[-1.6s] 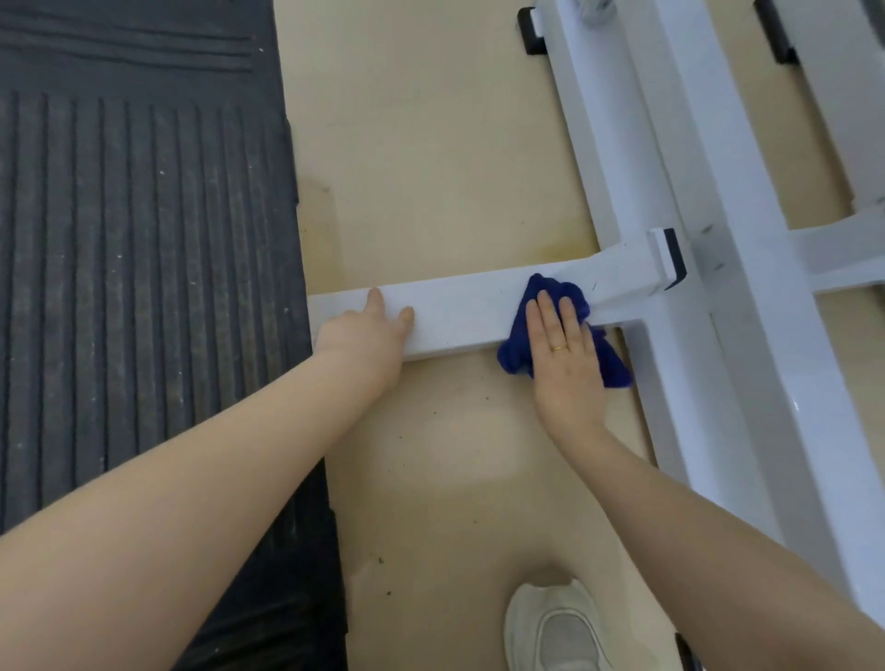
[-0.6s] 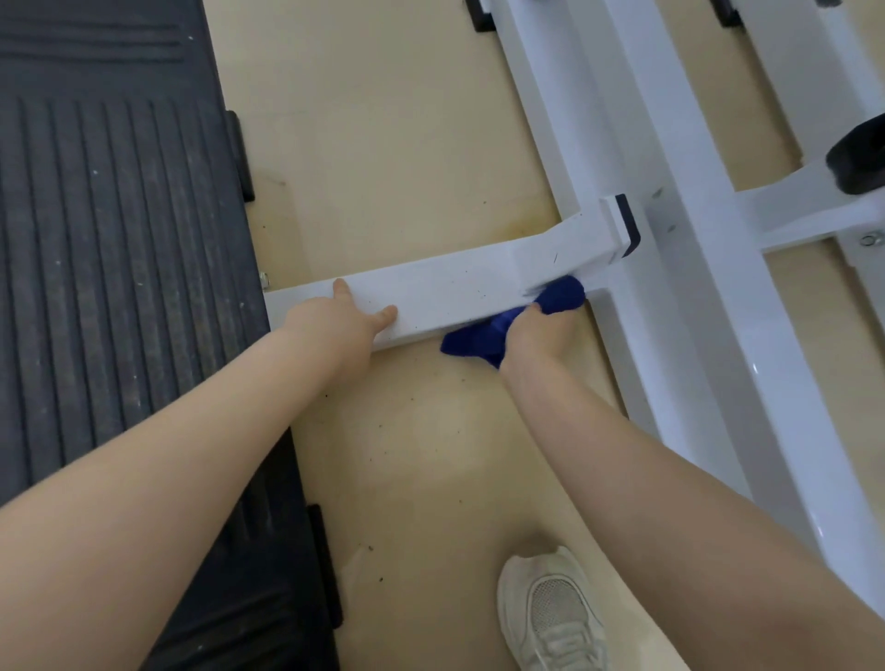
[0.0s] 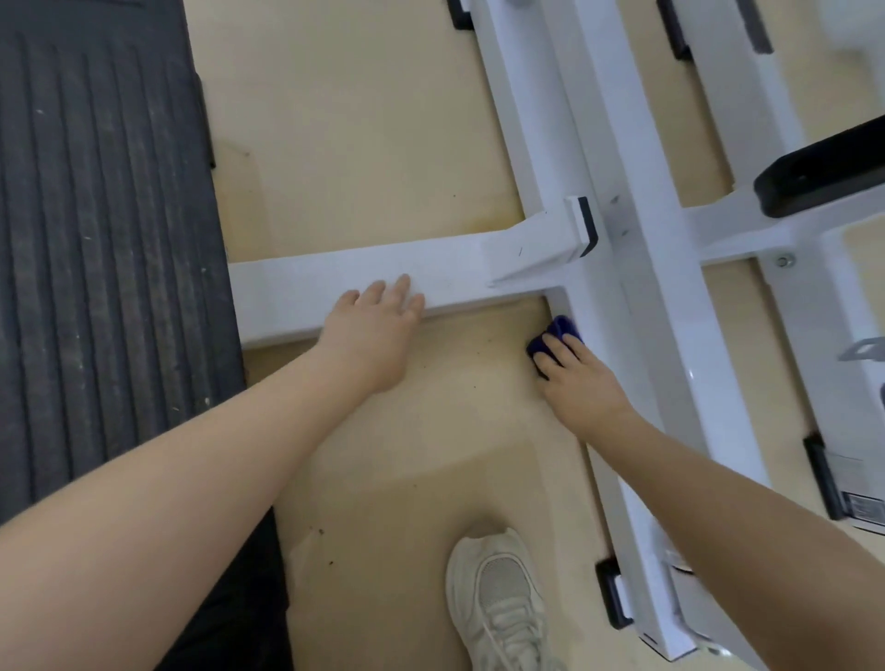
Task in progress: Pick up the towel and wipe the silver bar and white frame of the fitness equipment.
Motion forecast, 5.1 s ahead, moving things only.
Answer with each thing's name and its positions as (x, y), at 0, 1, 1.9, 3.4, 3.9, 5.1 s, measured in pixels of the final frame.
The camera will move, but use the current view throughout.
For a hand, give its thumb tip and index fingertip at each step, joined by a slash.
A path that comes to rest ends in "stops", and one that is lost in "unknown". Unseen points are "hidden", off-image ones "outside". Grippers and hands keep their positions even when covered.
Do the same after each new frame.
blue towel: (553, 343) (583, 465) (566, 372) (428, 322) (511, 304) (599, 222)
left hand: (388, 334)/(418, 285) (428, 358)/(432, 295) (418, 339)/(422, 331) (360, 301)/(364, 296) (457, 303)/(467, 250) (443, 314)/(463, 254)
right hand: (561, 395)/(552, 382) (584, 510)/(571, 470) (573, 410)/(560, 379) (444, 324)/(457, 316) (512, 296)/(520, 274) (586, 199)/(580, 183)

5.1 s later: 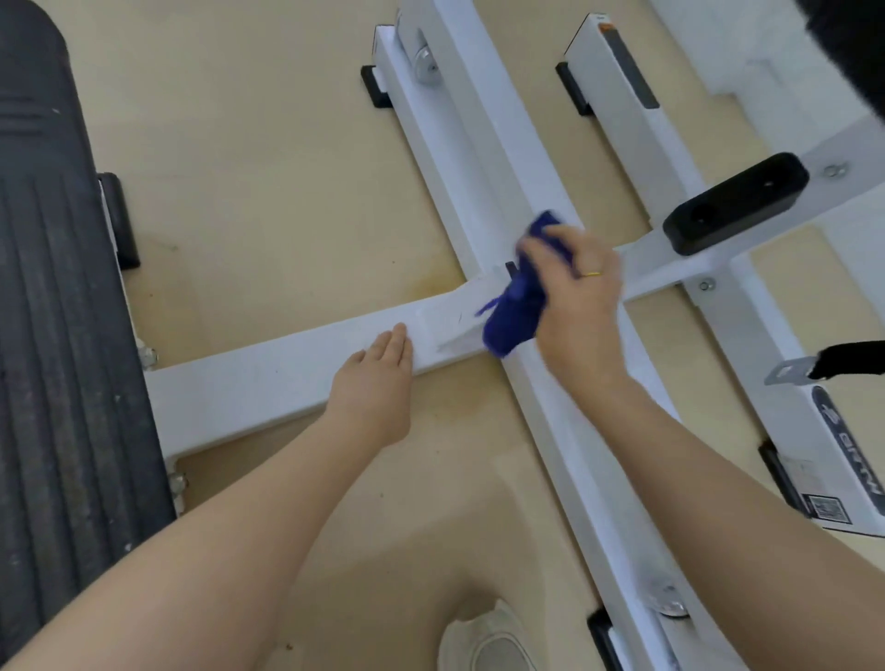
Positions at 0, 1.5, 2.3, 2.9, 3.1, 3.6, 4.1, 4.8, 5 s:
blue towel: (526, 288) (518, 418) (647, 307) (589, 328) (587, 304) (609, 350) (618, 365) (636, 425) (694, 554)
left hand: (392, 387)/(406, 324) (480, 403)/(461, 395) (571, 330)/(567, 291) (561, 277)/(564, 282) (579, 296)/(581, 299) (595, 316)/(622, 330) (604, 344)/(576, 315) (628, 361)/(579, 314) (631, 362)/(578, 313)
right hand: (510, 268)/(502, 254) (560, 395)/(557, 394) (671, 312)/(709, 232) (586, 367)/(623, 294) (575, 329)/(615, 258) (592, 371)/(631, 300) (594, 390)/(646, 328) (630, 454)/(673, 390) (708, 634)/(745, 534)

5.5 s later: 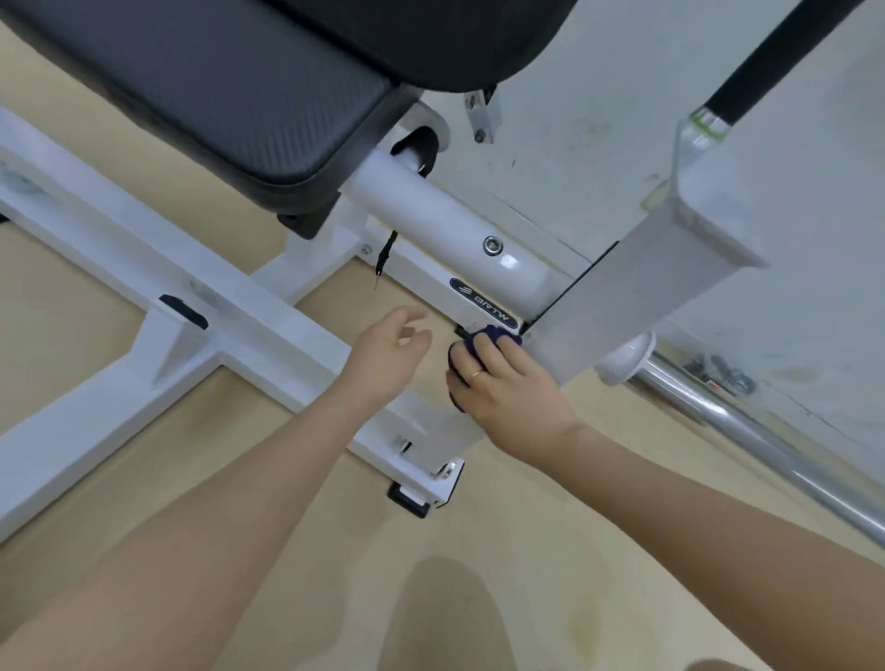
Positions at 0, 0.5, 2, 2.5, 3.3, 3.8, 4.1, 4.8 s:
blue towel: (480, 357) (561, 331) outside outside (611, 191) (443, 255) (455, 290) (440, 282)
left hand: (426, 326)/(428, 303) (525, 249)/(552, 233) outside outside/(857, 161) (582, 169)/(582, 175) (458, 303)/(448, 299) (472, 306)/(466, 298) (467, 334)/(471, 320)
right hand: (487, 382)/(475, 371) (550, 349)/(529, 341) outside outside (617, 183)/(591, 181) (455, 257)/(438, 243) (474, 300)/(454, 300) (443, 302)/(437, 307)

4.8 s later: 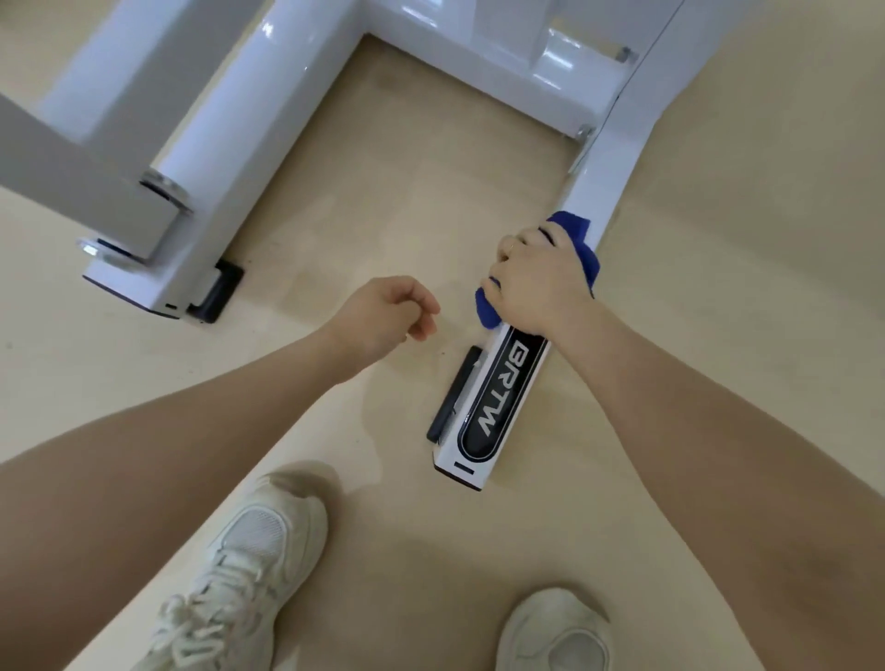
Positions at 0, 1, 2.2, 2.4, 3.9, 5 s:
blue towel: (542, 266) (525, 291) (558, 339) (557, 337) (568, 213) (617, 217)
left hand: (403, 312)/(434, 313) (418, 293)/(440, 303) (514, 350)/(522, 292) (513, 350)/(522, 291) (526, 287)/(520, 277) (552, 257)/(561, 219)
right hand: (482, 267)/(493, 280) (484, 323)/(499, 318) (560, 325)/(536, 325) (550, 339)/(530, 333) (571, 220)/(568, 194) (631, 187)/(590, 202)

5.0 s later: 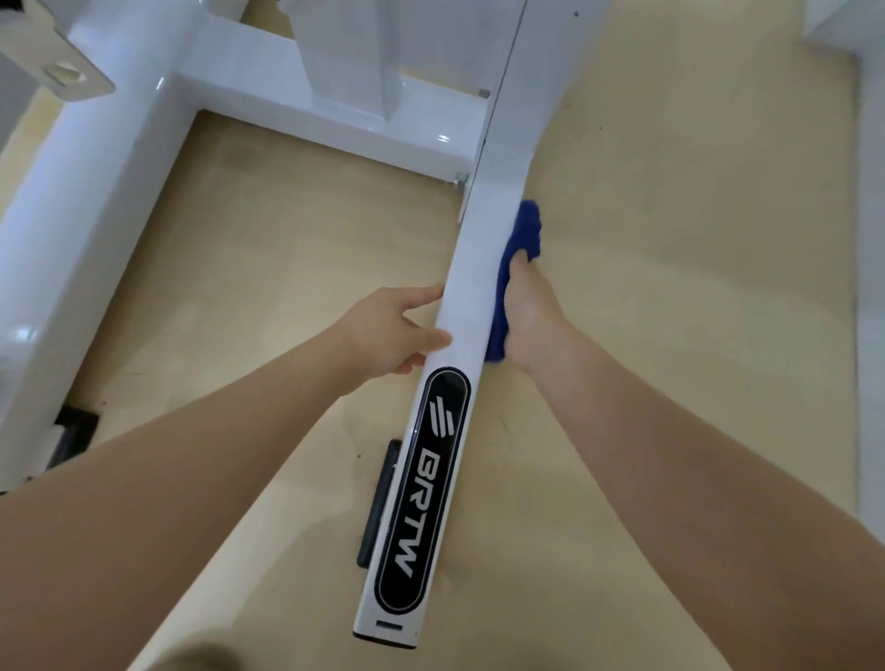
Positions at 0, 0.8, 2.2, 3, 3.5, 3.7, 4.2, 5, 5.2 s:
blue towel: (514, 270) (487, 404) (434, 291) (474, 208) outside outside hidden outside outside
left hand: (449, 336)/(453, 285) (452, 335)/(448, 295) (334, 330)/(349, 317) (464, 319)/(454, 308) (422, 132)/(404, 61) outside unknown
right hand: (520, 238)/(485, 256) (484, 367)/(475, 379) (386, 322)/(416, 328) (496, 217)/(483, 199) (628, 41)/outside outside unknown

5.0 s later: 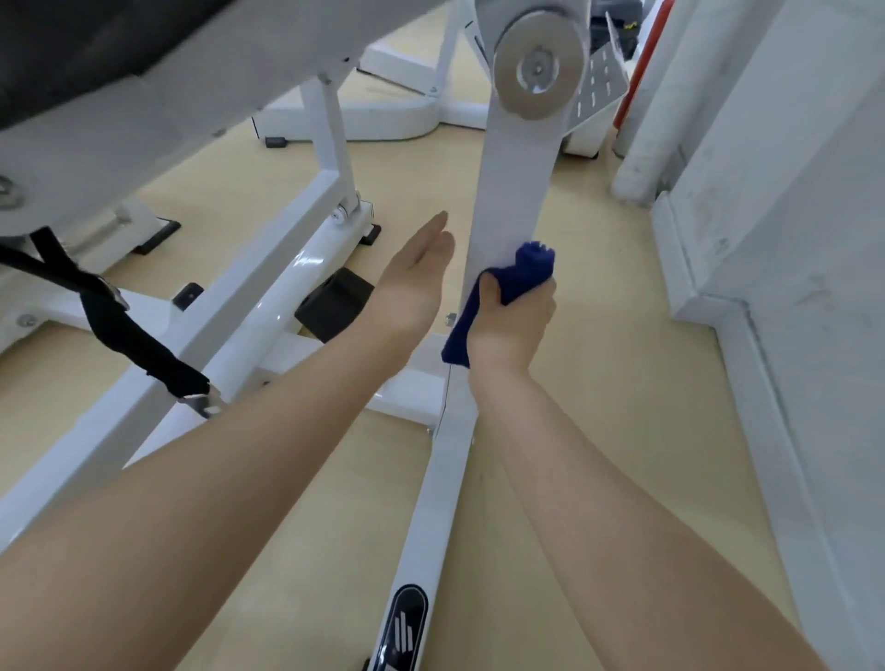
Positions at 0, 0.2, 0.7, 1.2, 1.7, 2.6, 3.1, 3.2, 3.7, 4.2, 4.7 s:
blue towel: (503, 293) (531, 217) (494, 341) (494, 316) (487, 353) (464, 404) (461, 408) (468, 392) (485, 356) (502, 282) (511, 221)
left hand: (449, 229)/(453, 205) (430, 265)/(436, 258) (459, 286)/(476, 268) (459, 290)/(475, 272) (455, 295)/(473, 271) (447, 364)/(458, 342) (452, 363)/(463, 351) (450, 357)/(462, 353) (437, 329)/(462, 337) (428, 264)/(474, 275) (421, 264)/(470, 268)
right hand: (488, 275)/(528, 268) (480, 225)/(548, 207) (490, 347)/(525, 313) (455, 311)/(519, 279) (457, 375)/(514, 311) (452, 411)/(476, 378) (446, 421)/(453, 403) (459, 402)/(477, 366) (473, 350)/(507, 312) (485, 274)/(545, 225) (490, 203)/(567, 160)

